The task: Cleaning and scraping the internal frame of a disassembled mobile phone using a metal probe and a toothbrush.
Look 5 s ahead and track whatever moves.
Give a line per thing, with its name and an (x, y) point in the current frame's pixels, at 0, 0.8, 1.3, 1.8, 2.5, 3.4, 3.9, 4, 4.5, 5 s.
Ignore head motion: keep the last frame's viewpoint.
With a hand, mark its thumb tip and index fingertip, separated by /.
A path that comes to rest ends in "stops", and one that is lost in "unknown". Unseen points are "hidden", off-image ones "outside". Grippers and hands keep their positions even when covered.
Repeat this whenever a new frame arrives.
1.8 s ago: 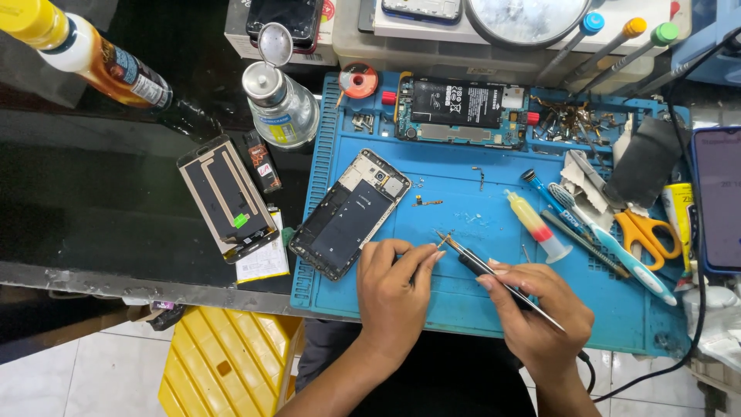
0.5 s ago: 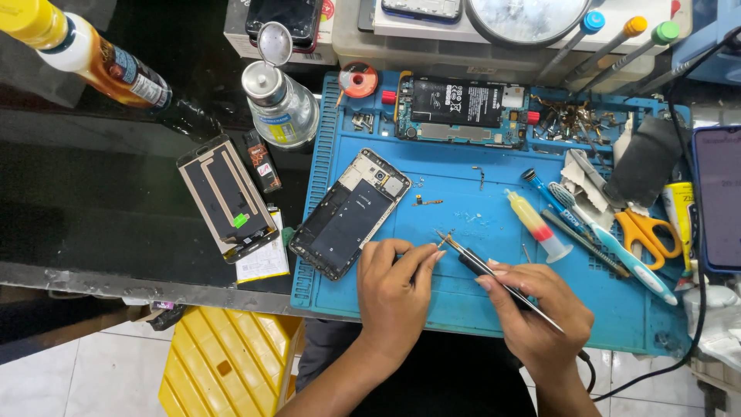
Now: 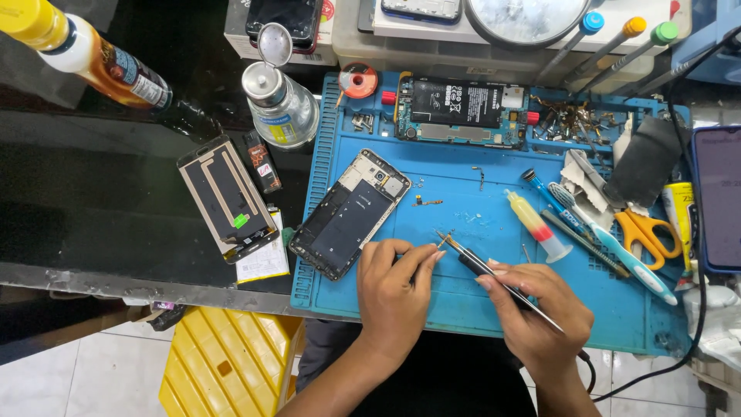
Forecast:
metal tweezers: (505, 285) (505, 285) (505, 285) (506, 284) (506, 284) (506, 284) (508, 285) (511, 284) (527, 286) (489, 312)
small gold flex cable: (446, 239) (446, 239) (446, 239) (446, 239) (446, 239) (446, 239) (445, 239) (446, 239) (433, 258) (428, 263)
left hand: (438, 253)/(436, 247) (437, 252)/(437, 247) (438, 253)/(437, 247) (437, 252)/(437, 247) (439, 252)/(436, 248) (438, 252)/(436, 248) (438, 252)/(437, 247) (437, 253)/(436, 247) (425, 272)/(424, 266) (419, 278)/(417, 274)
right hand: (479, 279)/(499, 276) (479, 280)/(500, 275) (480, 279)/(498, 276) (479, 280)/(500, 277) (479, 280)/(499, 275) (480, 279)/(499, 276) (482, 281)/(502, 276) (487, 279)/(506, 274) (502, 276)/(519, 276) (464, 304)/(480, 303)

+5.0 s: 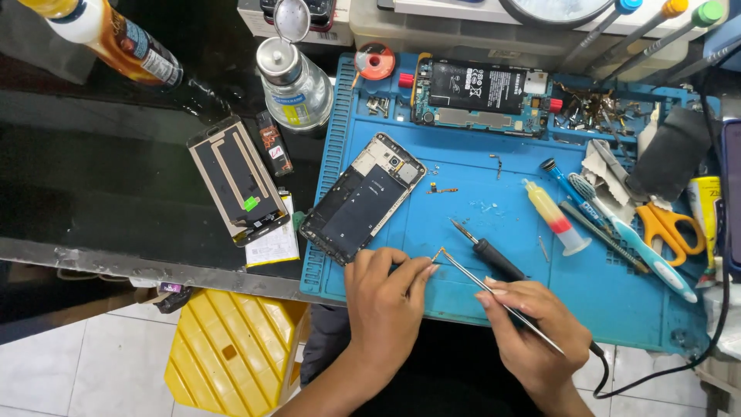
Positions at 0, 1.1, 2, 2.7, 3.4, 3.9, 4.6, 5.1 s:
metal tweezers: (504, 302) (496, 300) (497, 301) (499, 302) (497, 302) (514, 300) (529, 303) (529, 302)
right hand: (477, 294)/(495, 293) (470, 290)/(487, 291) (471, 289)/(485, 292) (474, 289)/(491, 292) (471, 289)/(486, 292) (487, 292)/(507, 290) (506, 290)/(525, 292) (507, 290)/(527, 290)

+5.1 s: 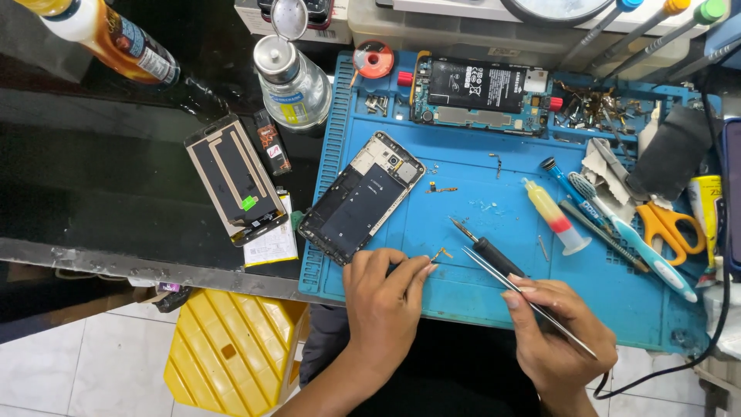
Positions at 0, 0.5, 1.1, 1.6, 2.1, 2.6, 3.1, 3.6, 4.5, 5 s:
metal tweezers: (529, 302) (528, 304) (529, 277) (524, 276) stops
small gold flex cable: (441, 251) (442, 250) (461, 225) stops
left hand: (429, 265)/(428, 259) (432, 265)/(431, 259) (452, 240)/(451, 233) stops
right hand: (507, 291)/(527, 290) (502, 289)/(520, 294) (507, 266)/(524, 266) (498, 265)/(516, 267) stops

